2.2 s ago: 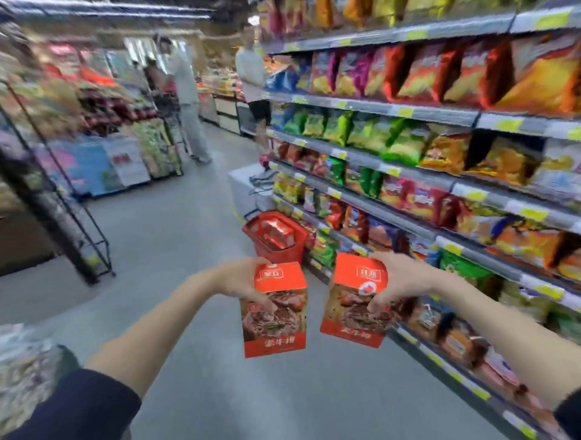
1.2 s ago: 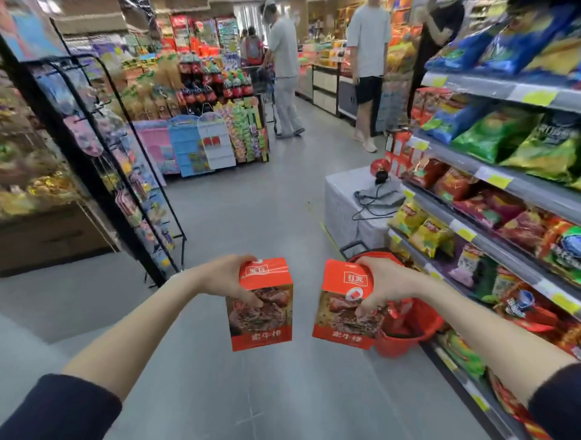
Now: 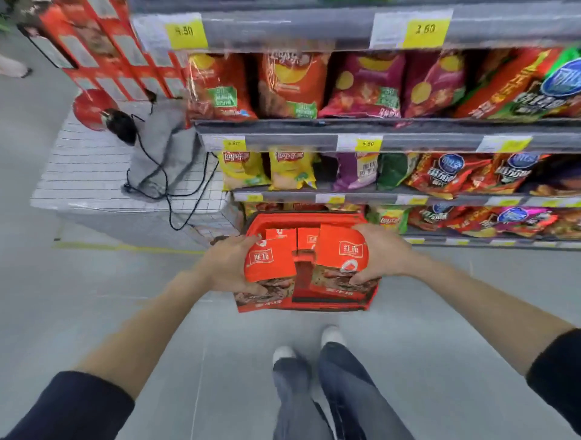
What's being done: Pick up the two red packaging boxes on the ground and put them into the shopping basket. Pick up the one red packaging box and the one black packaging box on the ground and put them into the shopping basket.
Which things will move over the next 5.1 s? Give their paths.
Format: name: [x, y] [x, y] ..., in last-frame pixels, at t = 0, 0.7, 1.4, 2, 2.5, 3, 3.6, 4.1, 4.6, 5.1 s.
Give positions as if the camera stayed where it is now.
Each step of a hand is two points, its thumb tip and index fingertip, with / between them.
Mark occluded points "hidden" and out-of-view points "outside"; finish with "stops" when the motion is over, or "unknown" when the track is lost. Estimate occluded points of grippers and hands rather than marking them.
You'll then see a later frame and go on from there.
red packaging box: [268, 272] [285, 264] [288, 274] [290, 273] [284, 271] [284, 271] [284, 271] hidden hidden hidden
red packaging box: [343, 263] [312, 265] [309, 274] [309, 274] [310, 273] [310, 273] [310, 273] hidden hidden hidden
left hand: [270, 292]/[260, 234] [283, 279]/[282, 250] [274, 282]/[279, 262] [279, 275]/[284, 256] [276, 259]/[278, 245] [276, 207]/[278, 195] [330, 162]/[339, 135] outside outside outside
right hand: [347, 285]/[349, 233] [315, 278]/[314, 248] [315, 292]/[316, 265] [318, 292]/[317, 267] [312, 262]/[310, 249] [341, 225]/[343, 202] [448, 201]/[463, 154] outside unknown

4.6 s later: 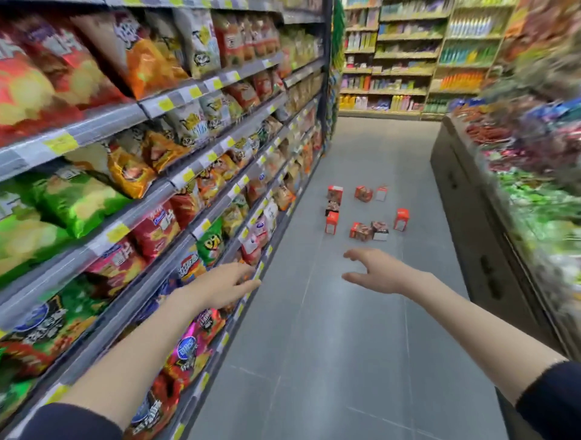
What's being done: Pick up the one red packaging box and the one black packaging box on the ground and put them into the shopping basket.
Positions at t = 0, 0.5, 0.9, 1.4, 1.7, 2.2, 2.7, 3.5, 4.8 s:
left hand: [270, 279]/[251, 275] [318, 192]/[315, 187] [351, 163]/[351, 162] [376, 148]/[372, 149] [373, 146]/[370, 147] [369, 163]/[366, 165] [371, 211]/[370, 210] [383, 225]/[382, 222] [366, 233]/[368, 231]
right hand: [343, 272]/[344, 252] [385, 198]/[390, 191] [408, 175]/[414, 170] [426, 147]/[427, 146] [410, 143]/[411, 144] [396, 160]/[396, 161] [388, 211]/[389, 210] [386, 220]/[388, 216] [385, 228]/[388, 221]

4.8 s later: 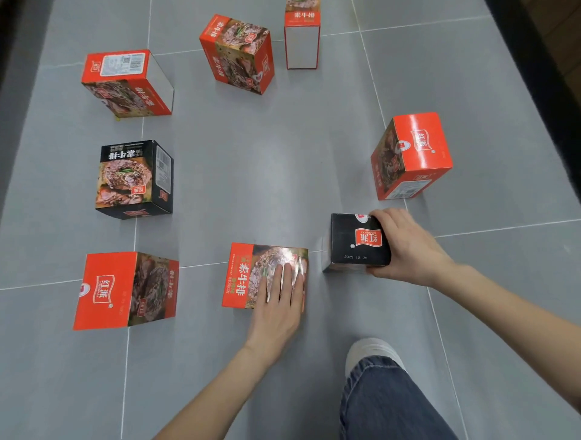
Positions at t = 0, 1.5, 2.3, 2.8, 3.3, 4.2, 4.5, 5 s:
red packaging box: [265, 277] [238, 240] [226, 231] [156, 214] hidden hidden hidden hidden
black packaging box: [357, 242] [351, 236] [313, 222] [323, 171] hidden hidden hidden hidden
left hand: [292, 297]/[296, 276] [224, 266]/[216, 242] [246, 253]/[196, 230] [157, 257]/[115, 186] unknown
right hand: [368, 271]/[369, 220] [360, 264]/[361, 211] [322, 246]/[320, 197] [352, 199]/[322, 107] unknown

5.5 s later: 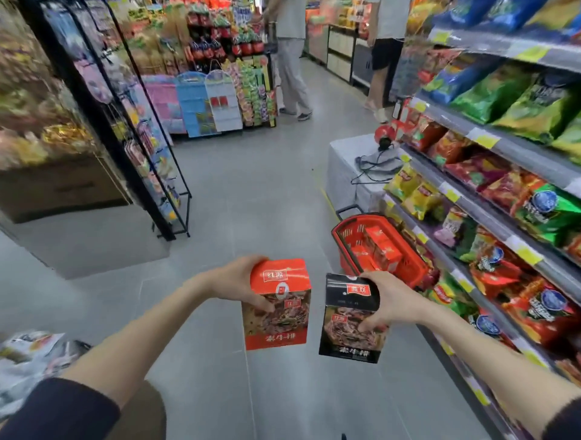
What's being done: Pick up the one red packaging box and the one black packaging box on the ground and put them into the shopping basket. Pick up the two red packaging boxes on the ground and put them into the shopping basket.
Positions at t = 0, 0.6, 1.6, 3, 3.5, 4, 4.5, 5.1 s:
red packaging box: [277, 304] [306, 179] [364, 194] [364, 240] [363, 234] [363, 234] hidden hidden
black packaging box: [354, 318] [348, 201] [382, 218] [373, 256] [376, 251] [376, 251] [376, 251] hidden
left hand: [274, 306]/[275, 264] [305, 178]/[310, 167] [360, 190]/[371, 194] [351, 240]/[368, 235] [362, 201]/[372, 199] [403, 166]/[410, 172] [425, 193]/[443, 201] [438, 368]/[467, 396]
right hand: [359, 331]/[357, 290] [345, 203]/[358, 187] [377, 217]/[396, 214] [364, 260]/[382, 257] [395, 218]/[407, 217] [416, 191]/[433, 196] [400, 220]/[423, 238] [339, 424]/outside

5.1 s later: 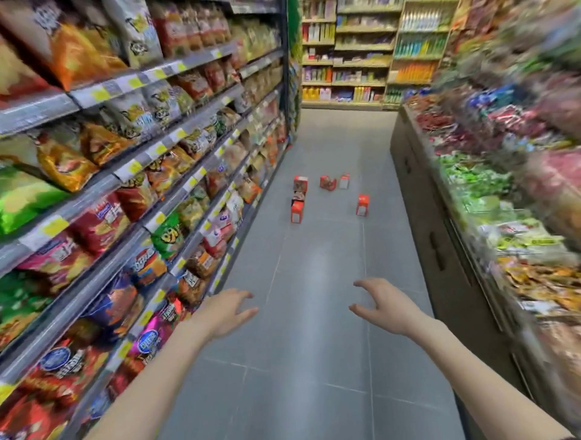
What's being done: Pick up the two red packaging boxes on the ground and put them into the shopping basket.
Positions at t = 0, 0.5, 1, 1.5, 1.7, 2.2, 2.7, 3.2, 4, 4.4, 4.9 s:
red packaging box: [297, 212] [297, 212] [297, 212] [297, 212] [297, 212] [297, 212] [297, 212] [297, 212] [297, 212] [304, 206] [333, 195]
left hand: [258, 306]/[253, 292] [305, 220]/[301, 215] [335, 156]/[333, 154] [350, 131]/[344, 138] [342, 134]/[339, 135] [341, 129]/[338, 132] [342, 161]/[339, 167] [330, 190]/[327, 195] [306, 210]/[292, 205] [312, 203]/[301, 200] [333, 193]/[330, 187]
right hand: [350, 303]/[354, 278] [366, 217]/[372, 208] [377, 162]/[385, 157] [387, 138]/[391, 135] [380, 130]/[382, 129] [370, 125]/[372, 126] [366, 168]/[369, 168] [351, 191]/[353, 189] [328, 194]/[326, 192] [340, 192]/[340, 190] [355, 196]/[368, 194]

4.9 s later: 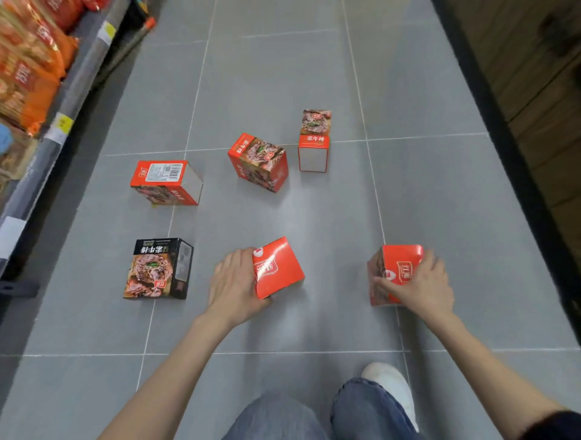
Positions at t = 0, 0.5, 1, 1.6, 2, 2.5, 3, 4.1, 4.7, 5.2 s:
red packaging box: [277, 269] [299, 266] [209, 178] hidden hidden hidden hidden hidden hidden hidden
red packaging box: [396, 274] [396, 269] [366, 160] hidden hidden hidden hidden hidden hidden hidden
left hand: [272, 298]/[255, 253] [294, 291]/[282, 244] [199, 201]/[145, 108] unknown
right hand: [373, 284]/[428, 255] [385, 279]/[421, 263] [389, 137]/[398, 64] unknown

